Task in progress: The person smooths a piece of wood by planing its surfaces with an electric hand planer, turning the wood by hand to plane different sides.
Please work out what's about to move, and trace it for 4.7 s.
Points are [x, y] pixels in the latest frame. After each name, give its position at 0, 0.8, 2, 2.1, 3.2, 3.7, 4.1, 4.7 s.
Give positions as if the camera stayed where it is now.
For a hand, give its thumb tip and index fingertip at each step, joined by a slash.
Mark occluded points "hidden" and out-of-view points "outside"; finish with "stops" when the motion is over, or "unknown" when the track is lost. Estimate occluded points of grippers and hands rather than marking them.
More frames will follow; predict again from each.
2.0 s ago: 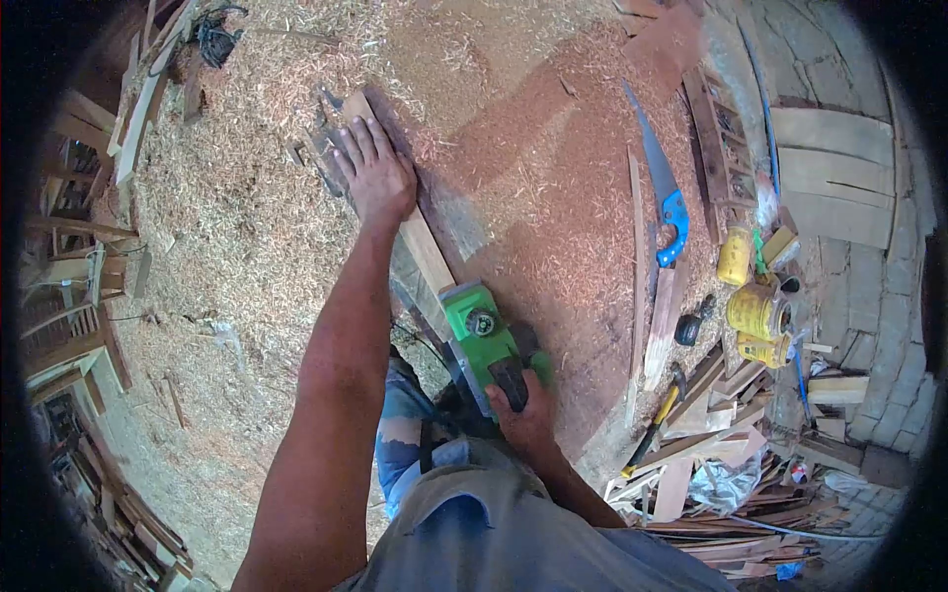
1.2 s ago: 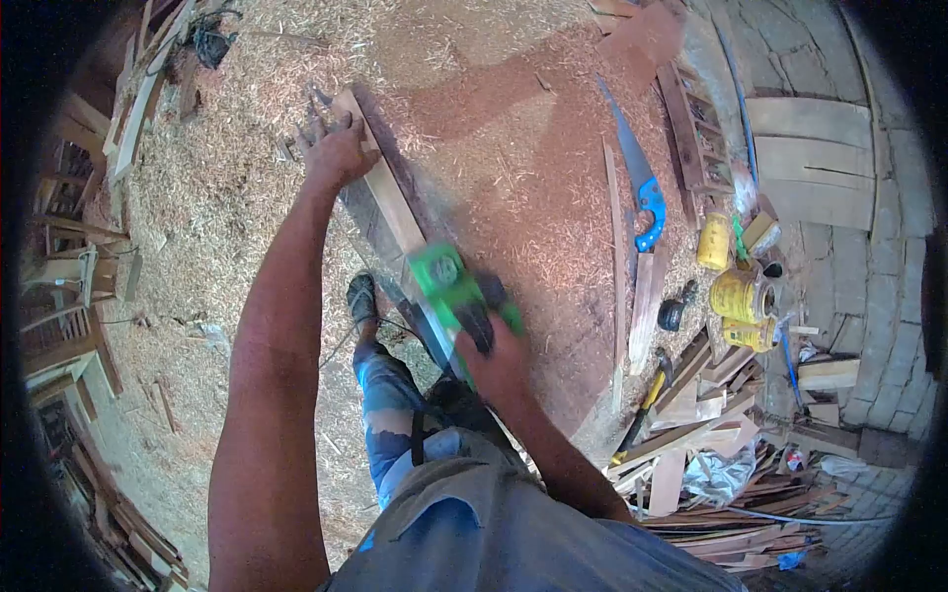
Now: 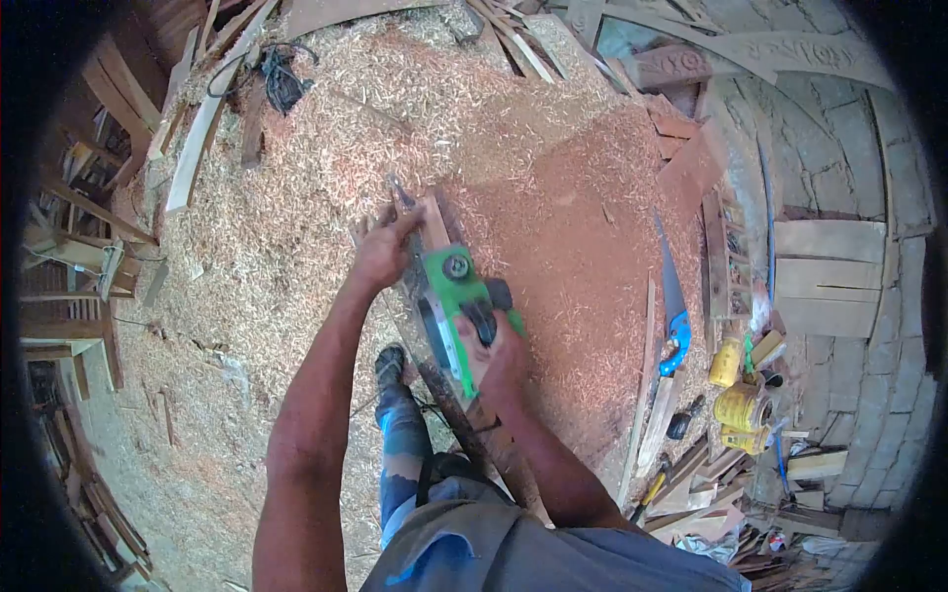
green electric hand planer: [468, 308] [563, 479] [571, 480] [556, 463] [484, 337] [523, 384] [581, 516] [544, 479]
light wooden board: [441, 255] [476, 345] [453, 315] [450, 312] [436, 271] [448, 299] [465, 359] [457, 350]
left hand: [403, 238]/[420, 208] [484, 312]/[426, 275] [464, 259]/[431, 230] [458, 243]/[422, 214] [427, 189]/[395, 161] [450, 236]/[405, 209] [447, 299]/[417, 273] [430, 260]/[407, 234]
right hand: [455, 322]/[482, 317] [576, 483]/[578, 475] [566, 508]/[578, 496] [550, 498]/[566, 484] [477, 370]/[499, 360] [537, 392]/[543, 380] [593, 518]/[594, 513] [537, 512]/[557, 507]

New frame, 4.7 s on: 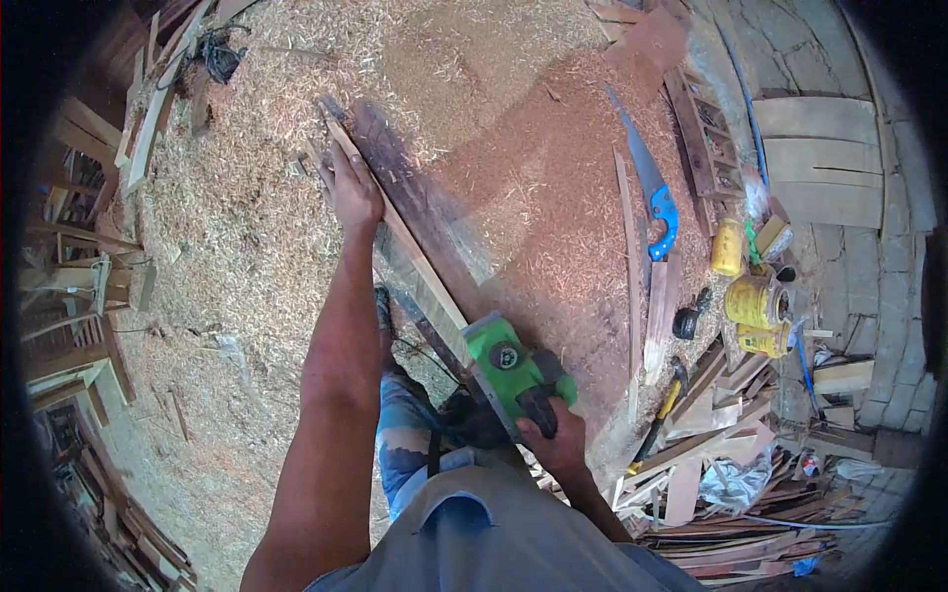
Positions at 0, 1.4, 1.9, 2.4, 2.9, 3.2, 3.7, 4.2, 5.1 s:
green electric hand planer: [518, 379] [505, 372] [441, 273] [344, 140] [506, 368] [469, 308] [389, 209] [489, 344] [436, 274]
light wooden board: [403, 246] [402, 238] [389, 211] [404, 242] [405, 240] [399, 227] [448, 315] [404, 230] [393, 208]
left hand: [357, 156]/[334, 140] [342, 133]/[331, 121] [343, 137]/[333, 123] [278, 111]/[310, 114] [349, 136]/[333, 121] [345, 134]/[330, 119] [338, 129]/[337, 119] [346, 134]/[329, 121] [351, 140]/[335, 121]
right hand: [515, 420]/[540, 415] [506, 413]/[527, 396] [441, 306]/[469, 297] [335, 122]/[361, 124] [508, 411]/[527, 396] [474, 344]/[493, 332] [383, 207]/[408, 205] [493, 386]/[512, 376] [440, 295]/[459, 281]

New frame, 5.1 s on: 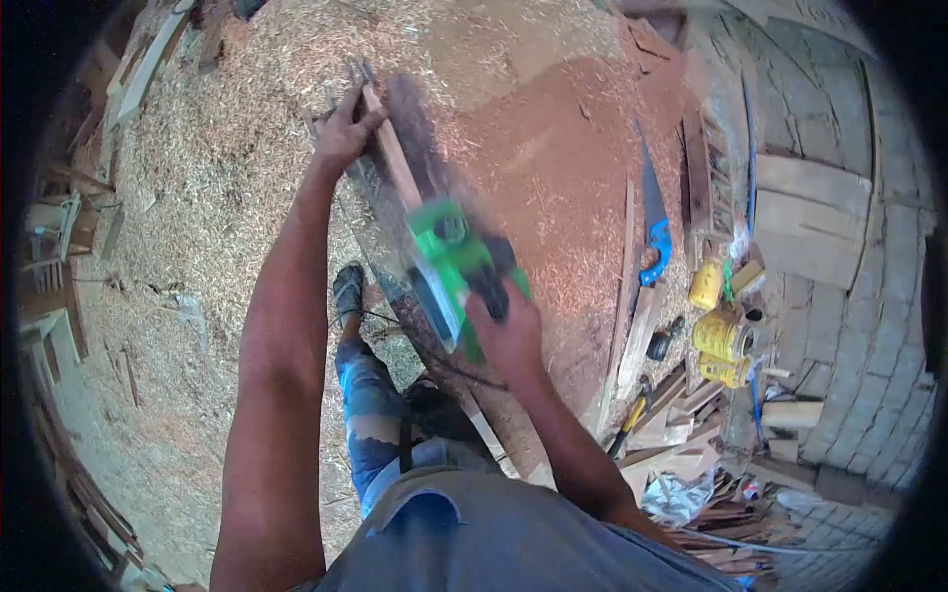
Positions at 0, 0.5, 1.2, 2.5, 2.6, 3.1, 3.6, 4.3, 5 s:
green electric hand planer: [462, 275] [481, 296] [397, 125] [384, 95] [407, 139] [491, 354] [415, 146] [456, 247] [433, 185]
light wooden board: [407, 192] [410, 207] [436, 260] [419, 227] [443, 278] [411, 222] [370, 100] [401, 174] [383, 138]
left hand: [379, 111]/[363, 87] [379, 109]/[363, 85] [329, 72]/[346, 76] [316, 78]/[332, 82] [351, 87]/[341, 81] [379, 99]/[367, 83] [329, 72]/[348, 74] [367, 99]/[340, 84] [346, 86]/[357, 85]
right hand: [466, 298]/[483, 285] [477, 332]/[500, 326] [385, 109]/[415, 115] [378, 76]/[403, 87] [397, 134]/[423, 139] [485, 399]/[514, 381] [402, 155]/[436, 162] [453, 278]/[474, 261] [422, 207]/[454, 206]

